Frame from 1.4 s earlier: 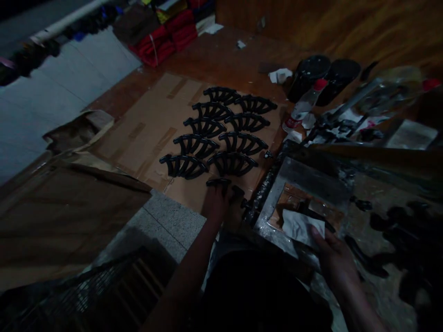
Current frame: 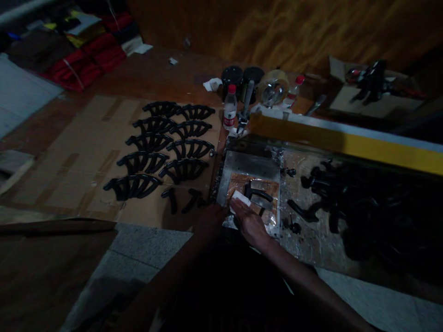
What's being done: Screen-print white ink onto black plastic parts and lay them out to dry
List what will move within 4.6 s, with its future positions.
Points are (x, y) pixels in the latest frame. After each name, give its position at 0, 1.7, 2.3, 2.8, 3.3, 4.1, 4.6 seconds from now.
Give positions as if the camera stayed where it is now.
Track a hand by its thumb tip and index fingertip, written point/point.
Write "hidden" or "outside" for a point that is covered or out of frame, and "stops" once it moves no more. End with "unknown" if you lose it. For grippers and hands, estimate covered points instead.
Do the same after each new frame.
screen printing frame with yellow edge: (346, 140) (346, 140) (346, 140) (346, 140) (346, 140) (278, 187) (261, 198)
white wiping tissue: (239, 201) (302, 213) (296, 168) (292, 142) stops
small ink squeegee: hidden (278, 129) (278, 129) (278, 129) (278, 129) (278, 129) (261, 167)
left hand: (225, 218)/(228, 212) (209, 207)/(208, 202) unknown
right hand: (242, 218)/(229, 205) (299, 200)/(300, 203) unknown

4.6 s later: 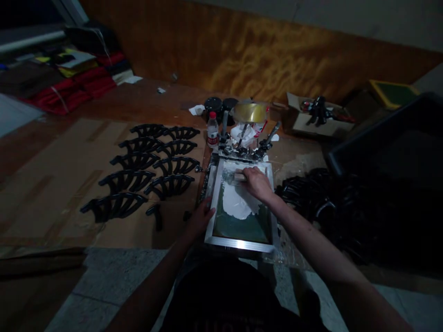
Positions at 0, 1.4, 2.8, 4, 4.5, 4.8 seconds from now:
screen printing frame with yellow edge: (242, 205) (247, 208) (291, 159) stops
white wiping tissue: (266, 156) (266, 156) (266, 156) (266, 156) (263, 153) (277, 159)
small ink squeegee: (239, 177) (250, 142) stops
left hand: (214, 208)/(211, 198) (211, 199)/(212, 194) (244, 212)/(244, 217) unknown
right hand: (243, 183)/(242, 176) (255, 165)/(256, 152) (242, 219)/(244, 222) unknown

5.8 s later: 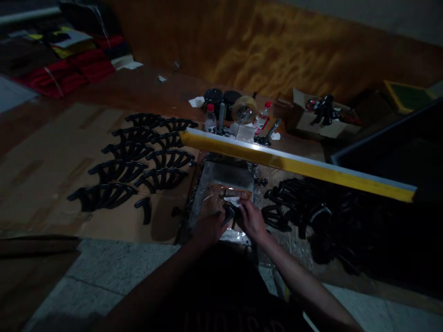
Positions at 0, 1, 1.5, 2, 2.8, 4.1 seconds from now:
screen printing frame with yellow edge: (284, 160) (284, 160) (284, 160) (284, 160) (267, 191) (242, 210)
white wiping tissue: (232, 200) (241, 216) (287, 210) (293, 210) (236, 208) hidden
small ink squeegee: (245, 135) (245, 135) (245, 135) (245, 135) (245, 135) (231, 187)
black curved plastic part: (230, 211) (230, 214) (241, 212) (231, 191) hidden hidden
left hand: (227, 224)/(224, 216) (227, 225)/(224, 216) (241, 224)/(236, 216) (238, 187)/(238, 182) (179, 159)/(204, 167) (181, 214)/(198, 216)
right hand: (240, 206)/(236, 205) (248, 219)/(243, 217) (290, 206)/(291, 205) (292, 207)/(297, 203) (237, 201)/(239, 196) (241, 200)/(239, 194)

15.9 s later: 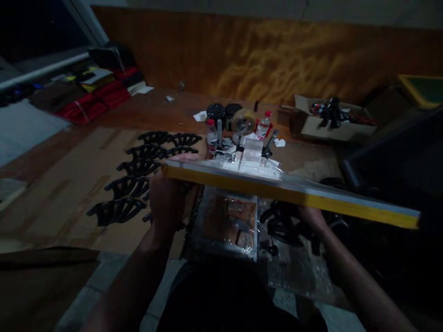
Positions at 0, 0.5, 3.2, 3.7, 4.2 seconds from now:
screen printing frame with yellow edge: (273, 184) (281, 177) (264, 178) stops
black curved plastic part: hidden (227, 214) hidden hidden (238, 216)
right hand: (287, 202)/(285, 199) (229, 214)/(230, 212) unknown

